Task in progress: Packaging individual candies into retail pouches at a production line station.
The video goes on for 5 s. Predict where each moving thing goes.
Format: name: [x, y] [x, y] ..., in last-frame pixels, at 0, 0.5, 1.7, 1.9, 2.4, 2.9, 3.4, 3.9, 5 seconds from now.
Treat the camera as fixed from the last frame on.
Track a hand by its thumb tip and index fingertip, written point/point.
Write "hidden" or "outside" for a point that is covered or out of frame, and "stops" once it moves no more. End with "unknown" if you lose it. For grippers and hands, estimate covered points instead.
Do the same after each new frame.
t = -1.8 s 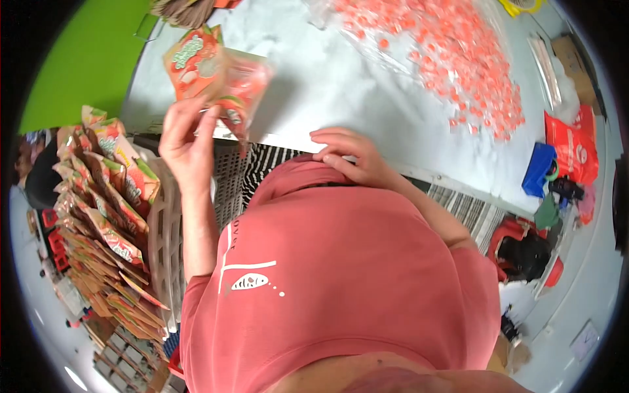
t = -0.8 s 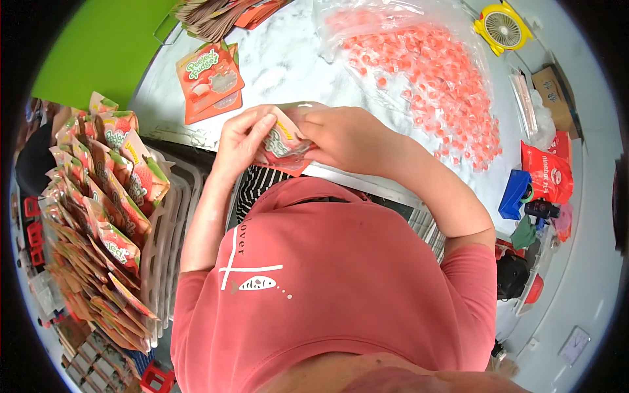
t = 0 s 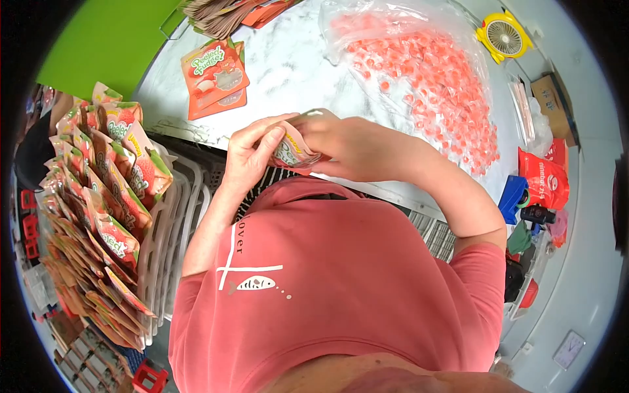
orange Peeled Fudge pouch: [293, 146] [299, 157] [309, 153] [310, 159] [316, 161] [300, 145] [327, 101] [138, 99] hidden
left hand: [286, 131]/[298, 120] [293, 139]/[303, 128] [295, 136]/[296, 130] [305, 139]/[307, 137] [309, 139]/[310, 138] [262, 115]/[276, 122] [301, 139]/[285, 104] [142, 157]/[96, 141] [100, 320]/[102, 305]
right hand: [308, 169]/[320, 156] [312, 172]/[314, 166] [331, 140]/[331, 132] [319, 144]/[328, 139] [318, 142]/[330, 136] [343, 127]/[337, 125] [362, 96]/[354, 94] [323, 99]/[303, 86] [297, 138]/[290, 137]

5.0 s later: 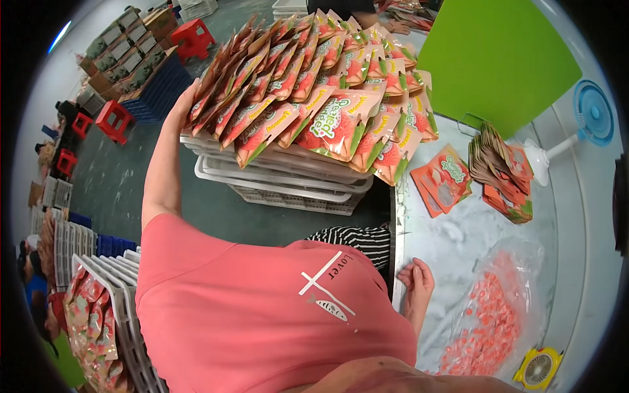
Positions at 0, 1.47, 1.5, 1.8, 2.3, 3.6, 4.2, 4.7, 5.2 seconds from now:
orange Peeled Fudge pouch: [447, 178] [441, 197] [439, 197] [455, 224] [435, 246] [409, 253] [395, 242] [409, 235] [391, 237]
left hand: [197, 78]/[210, 82] [179, 92]/[180, 81] [174, 91]/[174, 82] [177, 65]/[176, 58] [400, 235]/[404, 236] [415, 258]/[406, 256] [412, 264]/[406, 260] [407, 261]/[400, 257] [408, 271]/[402, 268]
right hand: [416, 267]/[413, 260] [419, 223]/[421, 221] [417, 226]/[418, 223] [428, 240]/[432, 240] [395, 260]/[400, 256] [406, 267]/[406, 272] [399, 267]/[402, 265] [419, 267]/[421, 273] [411, 270]/[407, 270]

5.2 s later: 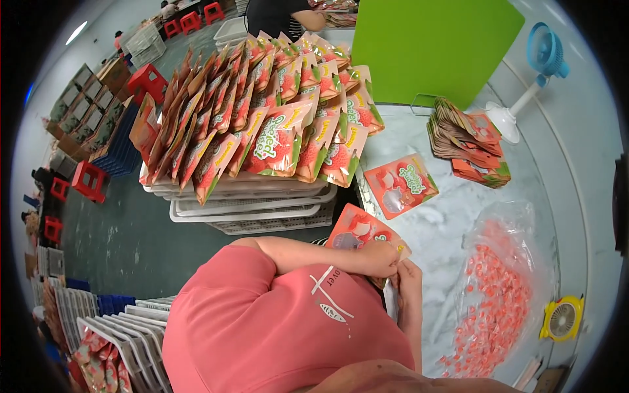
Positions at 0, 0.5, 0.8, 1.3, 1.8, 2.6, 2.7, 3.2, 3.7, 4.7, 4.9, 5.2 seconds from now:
orange Peeled Fudge pouch: [366, 236] [376, 228] [395, 236] [396, 248] [392, 276] [391, 257] [395, 253] [401, 248] [383, 232] stops
bunch of wrapped red candies: hidden hidden hidden hidden hidden [476, 260] [471, 265] [447, 296] [431, 281] [428, 270] [430, 267] [424, 247]
left hand: [394, 266]/[387, 264] [390, 270]/[388, 268] [392, 278]/[386, 275] [397, 282]/[412, 272] [385, 298]/[410, 275] [393, 246]/[393, 244] [394, 242]/[396, 240] [394, 232]/[402, 229] [381, 214]/[386, 209] [376, 221]/[382, 218] stops
right hand: [397, 263]/[394, 265] [389, 264]/[385, 256] [394, 252]/[394, 239] [389, 258]/[389, 251] [404, 280]/[396, 269] [466, 256]/[479, 249] [462, 266]/[473, 258] [433, 303]/[451, 292] [436, 320]/[456, 313] [424, 285]/[435, 278] [425, 279]/[438, 270] [425, 270]/[436, 263]

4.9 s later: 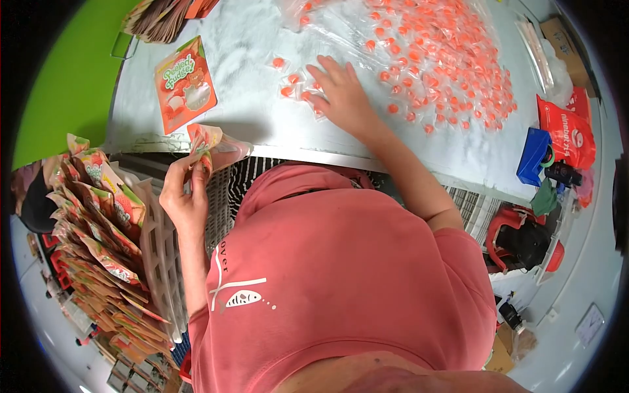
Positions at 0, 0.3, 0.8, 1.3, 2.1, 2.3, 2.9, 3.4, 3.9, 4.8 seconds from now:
bunch of wrapped red candies: [297, 85] [266, 84] stops
right hand: [314, 93]/[309, 73] [302, 88]/[298, 72] [294, 91]/[291, 82] [332, 89]/[330, 78] [384, 94]/[379, 78] [393, 81]/[391, 67] [404, 99]/[406, 89] [382, 94]/[379, 82] [374, 84]/[375, 72] [509, 162]/[511, 166]

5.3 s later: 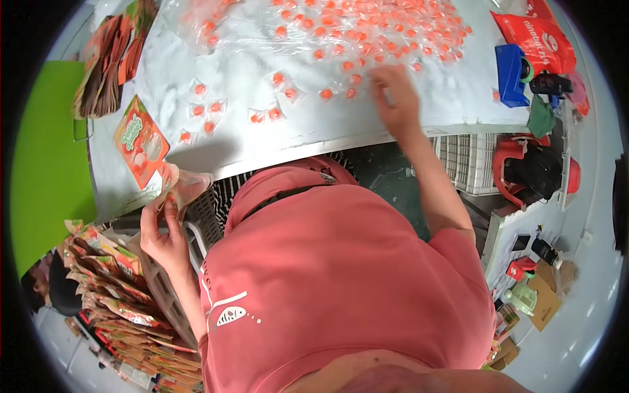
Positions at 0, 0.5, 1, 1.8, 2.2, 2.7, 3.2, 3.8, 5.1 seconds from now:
orange Peeled Fudge pouch: [184, 187] [183, 193] [179, 198] [176, 201] [180, 198] [179, 201] [180, 199] stops
bunch of wrapped red candies: [275, 102] [275, 102] [273, 105] [224, 118] stops
bunch of wrapped red candies: hidden hidden hidden hidden [344, 100] [338, 107] [336, 111] [259, 116] [272, 117]
left hand: [166, 203]/[160, 199] [169, 210]/[164, 204] [166, 214]/[162, 208] [161, 215]/[156, 212] [164, 212]/[158, 209] [164, 215]/[158, 211] [164, 212]/[158, 208] stops
right hand: [378, 84]/[376, 71] [307, 92]/[303, 82] [271, 111]/[271, 77] [323, 88]/[318, 75] [346, 102]/[346, 88] [364, 87]/[359, 78] [361, 104]/[357, 88] [273, 121]/[264, 104] [383, 90]/[381, 76]

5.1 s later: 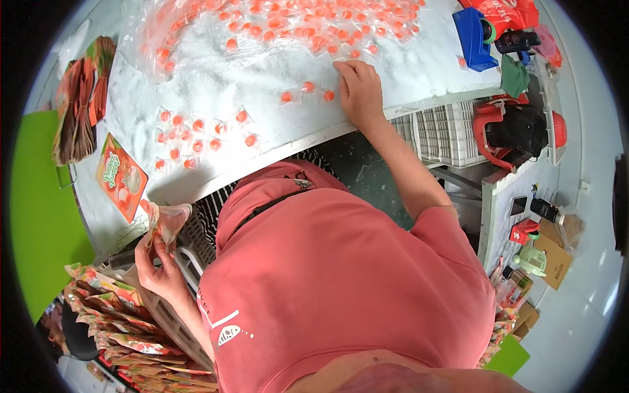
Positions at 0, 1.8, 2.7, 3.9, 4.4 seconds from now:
orange Peeled Fudge pouch: [166, 222] [150, 202] [143, 181] [144, 179] [108, 216]
left hand: [153, 238]/[147, 235] [144, 225]/[138, 216] [149, 189]/[142, 182] [143, 183]/[136, 178] [114, 235]/[111, 237]
right hand: [344, 79]/[339, 65] [211, 152]/[195, 147] [131, 152]/[140, 142] [130, 138]/[112, 150] [198, 154]/[174, 123]

